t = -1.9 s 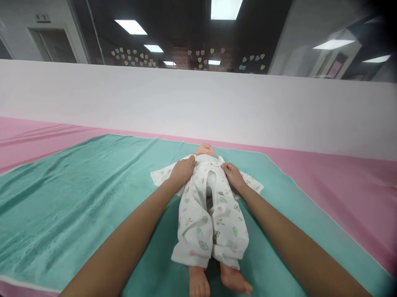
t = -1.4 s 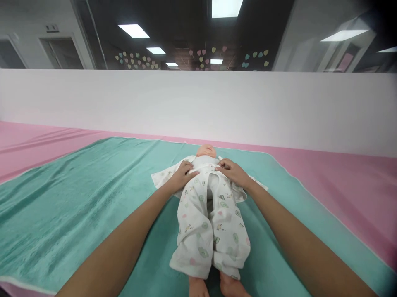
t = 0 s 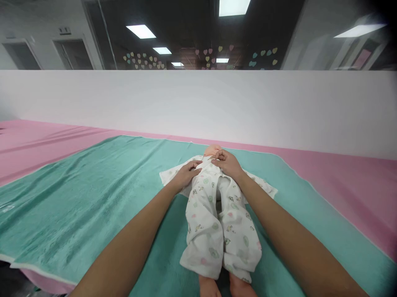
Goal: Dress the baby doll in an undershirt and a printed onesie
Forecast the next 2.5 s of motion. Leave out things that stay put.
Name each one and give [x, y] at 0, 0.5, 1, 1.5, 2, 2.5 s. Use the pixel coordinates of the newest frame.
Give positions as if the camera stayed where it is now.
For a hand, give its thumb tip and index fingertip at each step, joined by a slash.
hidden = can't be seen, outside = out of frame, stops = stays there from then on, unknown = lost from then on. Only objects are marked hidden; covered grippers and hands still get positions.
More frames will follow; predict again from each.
left hand: [203, 169]/[201, 172] [203, 161]/[200, 161] [201, 170]/[198, 176] [202, 187]/[208, 179] unknown
right hand: [212, 161]/[218, 159] [227, 166]/[230, 172] [230, 167]/[234, 174] [235, 186]/[229, 179] [229, 175]/[225, 169] [229, 176]/[224, 168]

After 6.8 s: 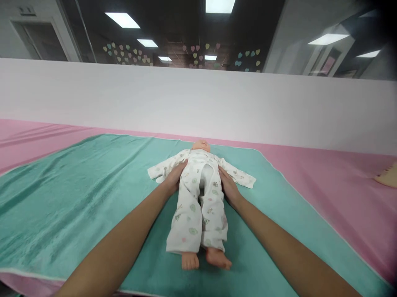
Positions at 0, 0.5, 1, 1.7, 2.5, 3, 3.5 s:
printed baby pants: [200, 198] [203, 198] [200, 202] [199, 201] [203, 211] [207, 202] [197, 209]
left hand: [188, 161]/[195, 163] [185, 200]/[185, 188] [179, 254]/[185, 236] [208, 264]/[211, 248] [183, 202]/[187, 203] [194, 187]/[198, 178] [182, 189]/[184, 189]

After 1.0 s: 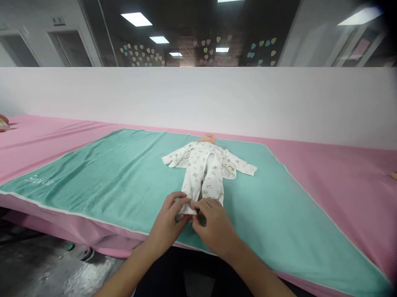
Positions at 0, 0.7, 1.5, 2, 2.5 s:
printed baby pants: [203, 177] [203, 178] [206, 186] [211, 184] [202, 188]
left hand: [187, 212]/[191, 200] [208, 220]/[211, 210] [191, 179]/[193, 181] [200, 171]/[204, 165] [191, 172]/[192, 173]
right hand: [196, 217]/[192, 215] [221, 217]/[216, 214] [231, 177]/[229, 176] [216, 173]/[213, 168] [222, 184]/[214, 187]

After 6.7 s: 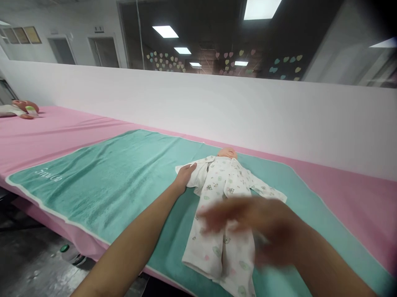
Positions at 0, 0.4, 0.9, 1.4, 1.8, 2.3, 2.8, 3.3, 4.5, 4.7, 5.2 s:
printed long-sleeved baby top: [223, 172] [215, 177] [227, 172] [227, 177] stops
left hand: [198, 164]/[197, 170] [202, 165]/[207, 163] [223, 185]/[228, 187] [229, 158]/[230, 162] [227, 159]/[226, 160] [228, 156]/[228, 157] [228, 156]/[227, 157] [229, 157]/[228, 160] [223, 163]/[228, 163] [224, 168]/[229, 168] [226, 169]/[227, 169]

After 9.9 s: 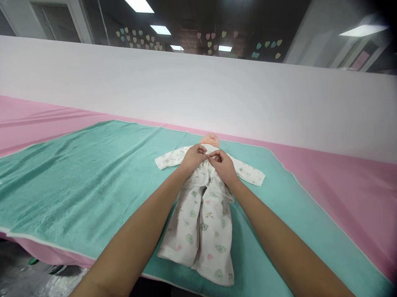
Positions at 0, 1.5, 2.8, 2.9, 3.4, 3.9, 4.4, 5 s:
left hand: [209, 156]/[207, 153] [206, 166]/[206, 166] [209, 165]/[208, 166] [209, 165]/[208, 166] [211, 166]/[209, 168] [206, 166]/[208, 162] [205, 167]/[206, 165] [208, 165]/[205, 163]
right hand: [210, 158]/[211, 156] [210, 165]/[213, 173] [213, 165]/[213, 173] [213, 165]/[213, 171] [209, 168]/[214, 169] [210, 166]/[214, 168] [209, 167]/[213, 167] [210, 167]/[212, 165]

